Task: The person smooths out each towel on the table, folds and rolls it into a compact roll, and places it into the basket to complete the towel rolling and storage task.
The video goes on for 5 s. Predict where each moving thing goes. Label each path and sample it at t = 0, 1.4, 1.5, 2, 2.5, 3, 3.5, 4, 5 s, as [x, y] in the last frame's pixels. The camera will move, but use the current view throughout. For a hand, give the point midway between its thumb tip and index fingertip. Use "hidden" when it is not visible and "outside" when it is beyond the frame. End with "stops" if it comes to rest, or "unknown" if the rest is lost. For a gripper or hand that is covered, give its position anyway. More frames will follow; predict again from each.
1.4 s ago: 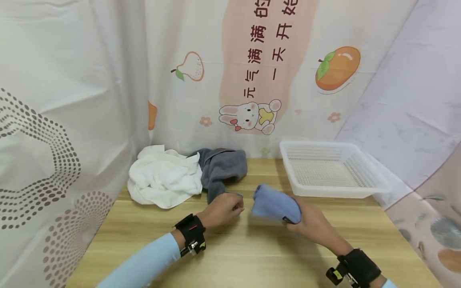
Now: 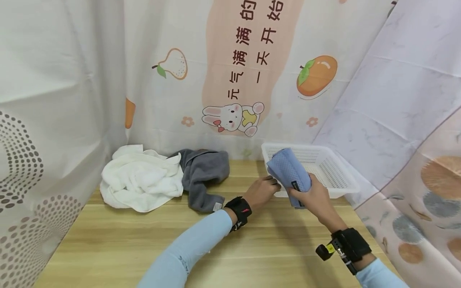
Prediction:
rolled blue towel: [290, 175] [288, 164] [287, 163] [289, 161] [289, 159] [287, 161] [284, 164] [283, 167] [279, 168]
right hand: [301, 181] [297, 170] [296, 169] [296, 165] [297, 163] [297, 164] [294, 167] [291, 168] [288, 175]

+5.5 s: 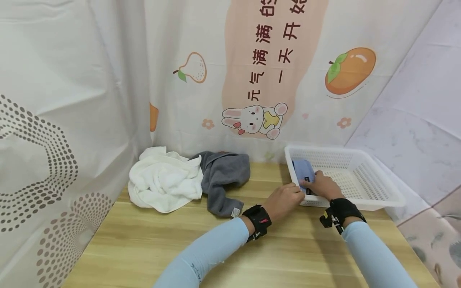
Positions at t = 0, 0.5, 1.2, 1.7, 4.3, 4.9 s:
dark gray towel: [224, 177] [224, 177] [225, 183] [228, 203] [231, 257] [240, 246]
left hand: [308, 199] [307, 198] [222, 213] [226, 214] [192, 245] [176, 224]
right hand: [316, 179] [321, 172] [262, 203] [247, 203] [276, 262] unknown

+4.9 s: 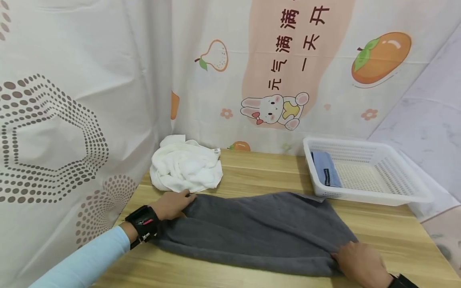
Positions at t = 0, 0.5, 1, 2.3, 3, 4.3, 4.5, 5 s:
dark gray towel: [256, 234] [249, 236] [252, 239] [258, 235] [252, 246] [261, 239] [272, 243] [281, 246]
left hand: [195, 209] [199, 205] [189, 208] [165, 186] [160, 233] [197, 193] [224, 198] [246, 215]

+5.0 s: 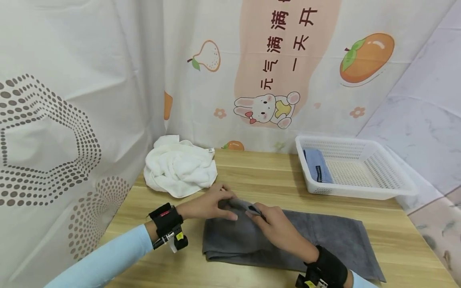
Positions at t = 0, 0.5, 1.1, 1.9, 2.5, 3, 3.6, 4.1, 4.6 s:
dark gray towel: [277, 242] [275, 235] [264, 241] [269, 237] [269, 229] [267, 227] [252, 213] [262, 208] [261, 201]
left hand: [242, 212] [222, 225] [216, 224] [228, 221] [227, 216] [218, 215] [226, 238] [261, 253] [253, 239]
right hand: [255, 220] [308, 201] [308, 219] [320, 218] [321, 212] [278, 226] [262, 193] [262, 183] [264, 217]

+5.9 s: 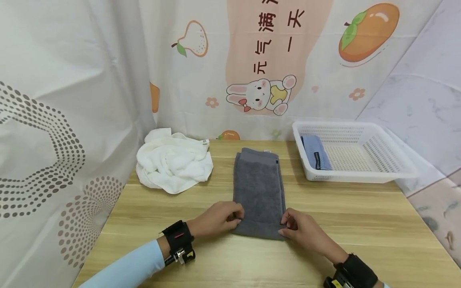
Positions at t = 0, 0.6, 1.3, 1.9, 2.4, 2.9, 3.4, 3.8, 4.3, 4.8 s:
left hand: [246, 225] [247, 236] [249, 221] [245, 211] [245, 218] [245, 219] [245, 218] [245, 218] [244, 212] [251, 212]
right hand: [285, 231] [278, 238] [282, 227] [285, 214] [284, 216] [283, 221] [286, 223] [283, 226] [287, 221] [283, 214]

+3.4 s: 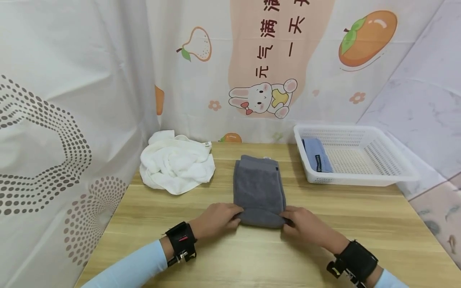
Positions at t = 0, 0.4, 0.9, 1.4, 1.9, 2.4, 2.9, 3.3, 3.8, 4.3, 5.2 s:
dark gray towel: [259, 193] [258, 195] [258, 194] [258, 193] [257, 193] [257, 192] [250, 196] [251, 194] [251, 194] [252, 193] [252, 207]
left hand: [246, 219] [246, 219] [246, 213] [252, 213] [254, 219] [254, 216] [251, 214] [251, 209] [249, 215] stops
right hand: [286, 225] [284, 227] [287, 222] [283, 215] [277, 221] [274, 220] [274, 213] [272, 211] [274, 211] [270, 216] [272, 221]

